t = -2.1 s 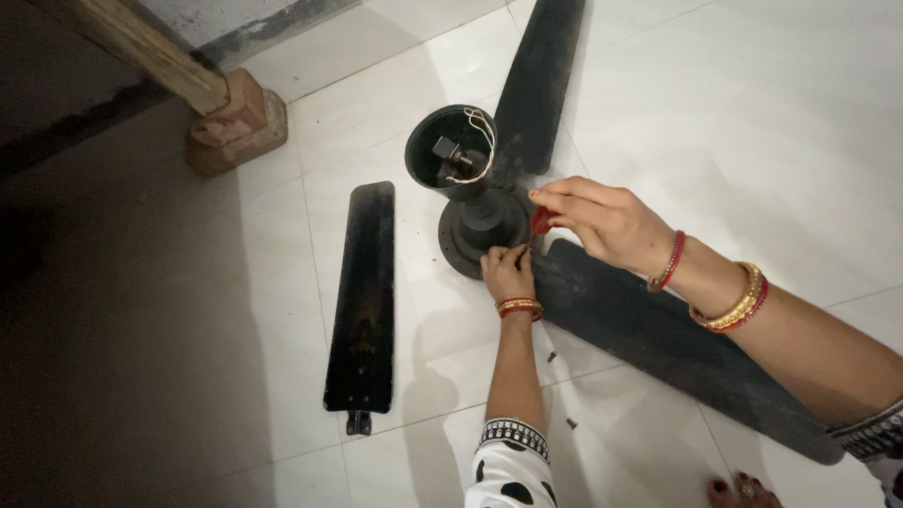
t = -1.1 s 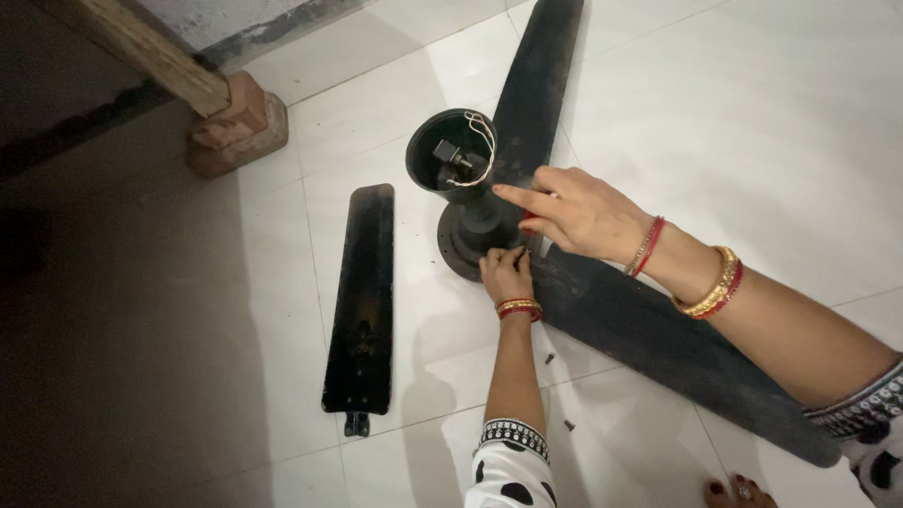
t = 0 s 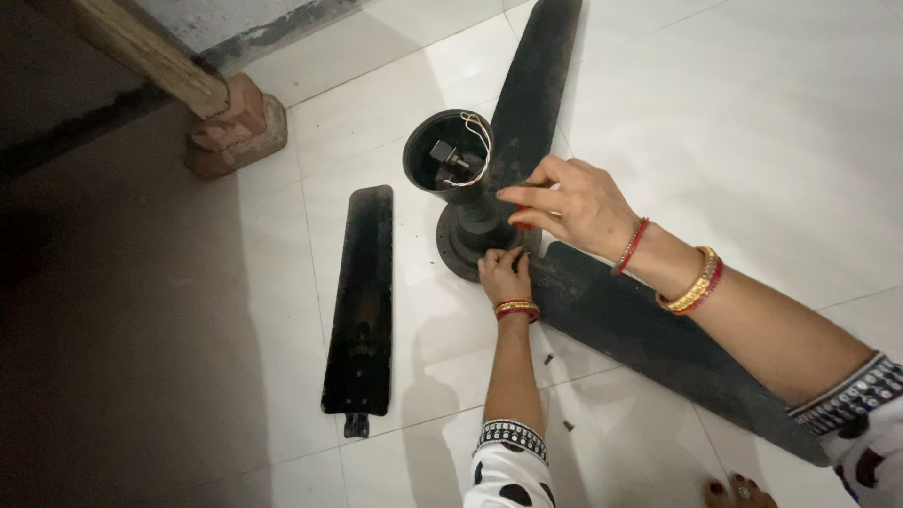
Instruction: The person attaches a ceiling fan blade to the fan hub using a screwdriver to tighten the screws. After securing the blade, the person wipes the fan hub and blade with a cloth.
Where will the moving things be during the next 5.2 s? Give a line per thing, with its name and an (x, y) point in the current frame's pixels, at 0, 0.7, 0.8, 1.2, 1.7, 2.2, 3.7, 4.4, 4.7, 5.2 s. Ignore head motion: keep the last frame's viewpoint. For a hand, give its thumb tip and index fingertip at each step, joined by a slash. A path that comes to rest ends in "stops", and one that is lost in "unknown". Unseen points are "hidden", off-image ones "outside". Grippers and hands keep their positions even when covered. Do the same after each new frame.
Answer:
red-handled screwdriver: (525, 223) (529, 222) (529, 215) (523, 222) (527, 221) (569, 191) (601, 196) hidden hidden hidden
black fan blade: (670, 347) (670, 347) (671, 347) (672, 348) (674, 347) (675, 345) (679, 345) (660, 340) (642, 334) (643, 332)
right hand: (522, 222)/(504, 197) (525, 222)/(509, 191) (522, 226)/(503, 177) (526, 219)/(502, 180) (538, 214)/(498, 203) (590, 163)/(577, 135) (621, 162)/(608, 131) (540, 241)/(535, 238) (536, 255)/(531, 248) (536, 256)/(538, 249)

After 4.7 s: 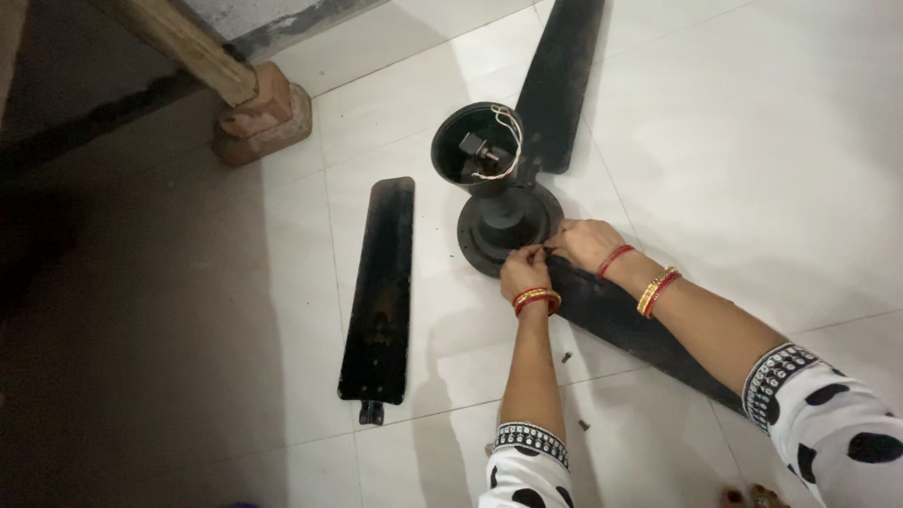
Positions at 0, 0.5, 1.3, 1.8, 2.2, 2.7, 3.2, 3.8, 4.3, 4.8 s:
red-handled screwdriver: hidden hidden (691, 291) (724, 294) (687, 266) (700, 273) (714, 280) hidden hidden hidden
black fan blade: (660, 336) (662, 333) (663, 338) (668, 337) (669, 340) (664, 334) (670, 340) (679, 344) (686, 351) (690, 364)
left hand: (541, 250)/(538, 247) (546, 262)/(544, 251) (553, 264)/(550, 250) (556, 266)/(550, 249) (558, 270)/(551, 251) (559, 269)/(547, 253) (561, 269)/(550, 256) (567, 270)/(549, 256) (555, 300)/(530, 296) (563, 312)/(565, 319)
right hand: (556, 251)/(550, 244) (555, 252)/(557, 245) (560, 251)/(566, 248) (563, 247)/(568, 243) (566, 252)/(566, 244) (553, 244)/(566, 245) (564, 250)/(563, 247) (577, 241)/(570, 235) (585, 240)/(581, 238) (592, 245)/(592, 244)

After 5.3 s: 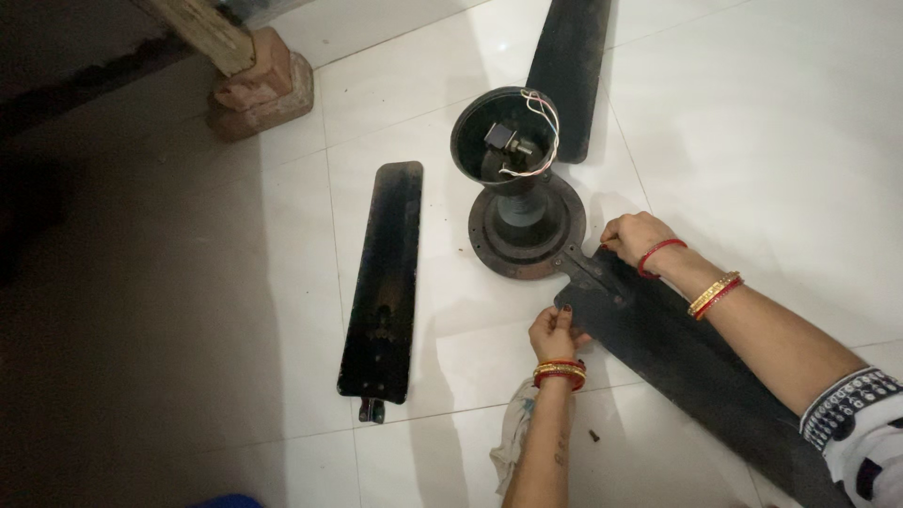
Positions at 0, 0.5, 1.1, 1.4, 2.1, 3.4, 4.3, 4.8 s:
right hand: (607, 244)/(605, 242) (585, 242)/(578, 237) (583, 227)/(575, 226) (583, 227)/(576, 226) (579, 242)/(570, 237) (570, 251)/(573, 238) (577, 246)/(573, 240) (576, 247)/(575, 240)

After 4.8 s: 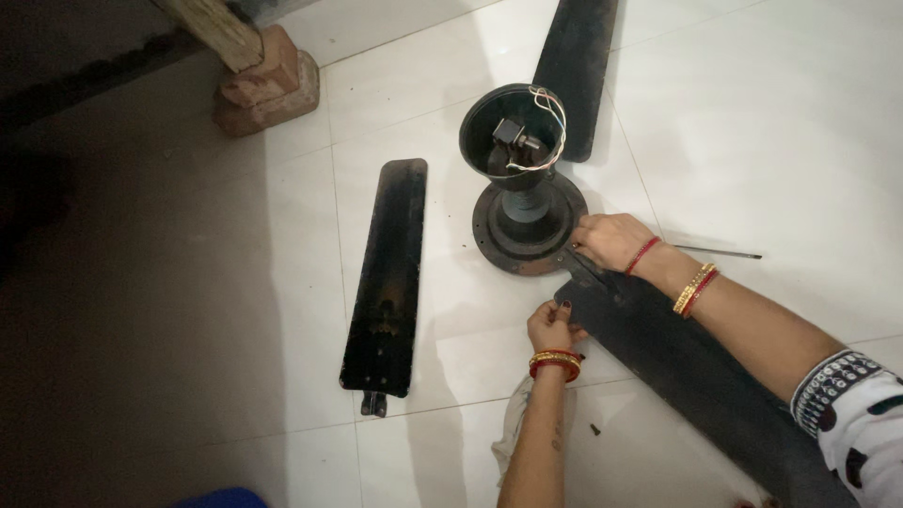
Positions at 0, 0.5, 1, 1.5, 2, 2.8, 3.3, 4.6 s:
red-handled screwdriver: (694, 248) (685, 231) (725, 271) (705, 256) (706, 258) (548, 343) (469, 385) hidden
black fan blade: (388, 284) (388, 284) (388, 284) (388, 284) (388, 284) (401, 271) (390, 265) (382, 280)
black fan blade: (691, 374) (689, 373) (690, 374) (691, 373) (692, 369) (686, 333) stops
left hand: (566, 302)/(568, 307) (564, 302)/(566, 310) (564, 302)/(566, 312) (564, 302)/(568, 312) (566, 302)/(570, 309) (403, 320)/(371, 310) (408, 313)/(389, 313) (535, 316)/(517, 308)
right hand: (579, 247)/(578, 241) (581, 245)/(580, 242) (571, 248)/(583, 235) (576, 246)/(582, 237) (576, 247)/(574, 241) (490, 299)/(484, 290) (412, 318)/(425, 312) (599, 332)/(595, 327)

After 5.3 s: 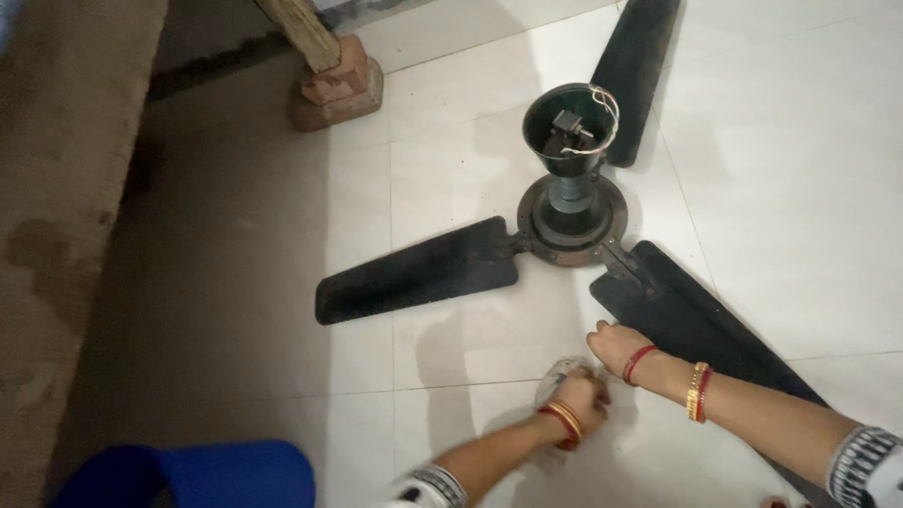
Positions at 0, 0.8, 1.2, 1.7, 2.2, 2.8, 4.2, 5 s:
red-handled screwdriver: hidden (549, 363) (553, 356) hidden hidden hidden (641, 247) hidden
small dark screw: hidden (524, 281) (524, 278) (527, 225) hidden hidden hidden hidden
left hand: (599, 404)/(600, 401) (486, 306)/(488, 311) (490, 296)/(486, 298) (492, 293)/(486, 290) stops
right hand: (609, 352)/(603, 348) (526, 286)/(527, 280) (527, 279)/(527, 276) (535, 223)/(535, 222) (537, 212)/(535, 211) (537, 210)/(538, 209) (537, 218)/(535, 220) (520, 222)/(536, 228)

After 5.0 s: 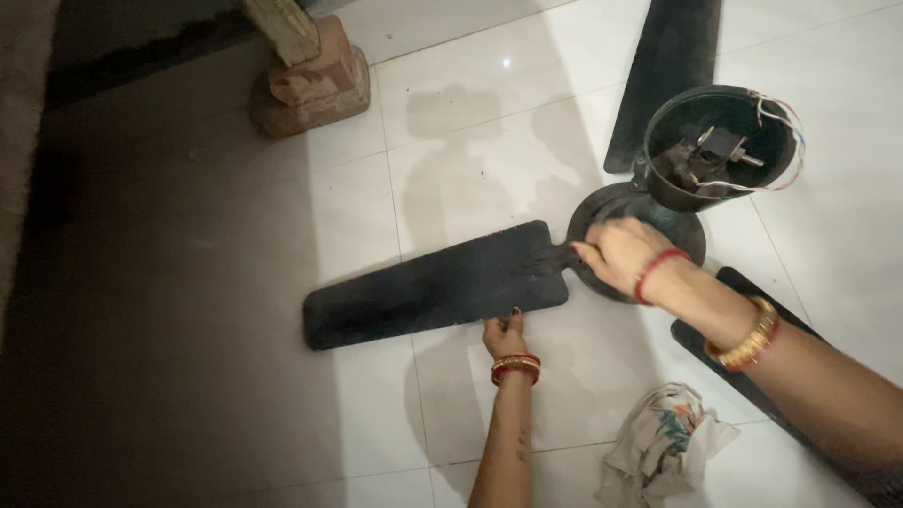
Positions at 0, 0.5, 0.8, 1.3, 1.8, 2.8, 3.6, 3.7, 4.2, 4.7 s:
red-handled screwdriver: hidden hidden hidden (697, 356) hidden hidden hidden hidden (727, 301) (694, 270)
small dark screw: hidden (581, 333) (574, 328) (602, 268) hidden hidden hidden hidden hidden hidden
left hand: (517, 311)/(514, 313) (553, 338)/(558, 327) (563, 331)/(564, 306) (508, 315)/(492, 309) (496, 308)/(480, 303) stops
right hand: (577, 246)/(594, 251) (586, 343)/(581, 328) (578, 345)/(570, 334) (613, 273)/(604, 266) (598, 246)/(585, 244) (596, 248)/(588, 251) (585, 255)/(585, 257) (580, 250)/(581, 250) (594, 259)/(590, 256) (583, 257)/(587, 253)

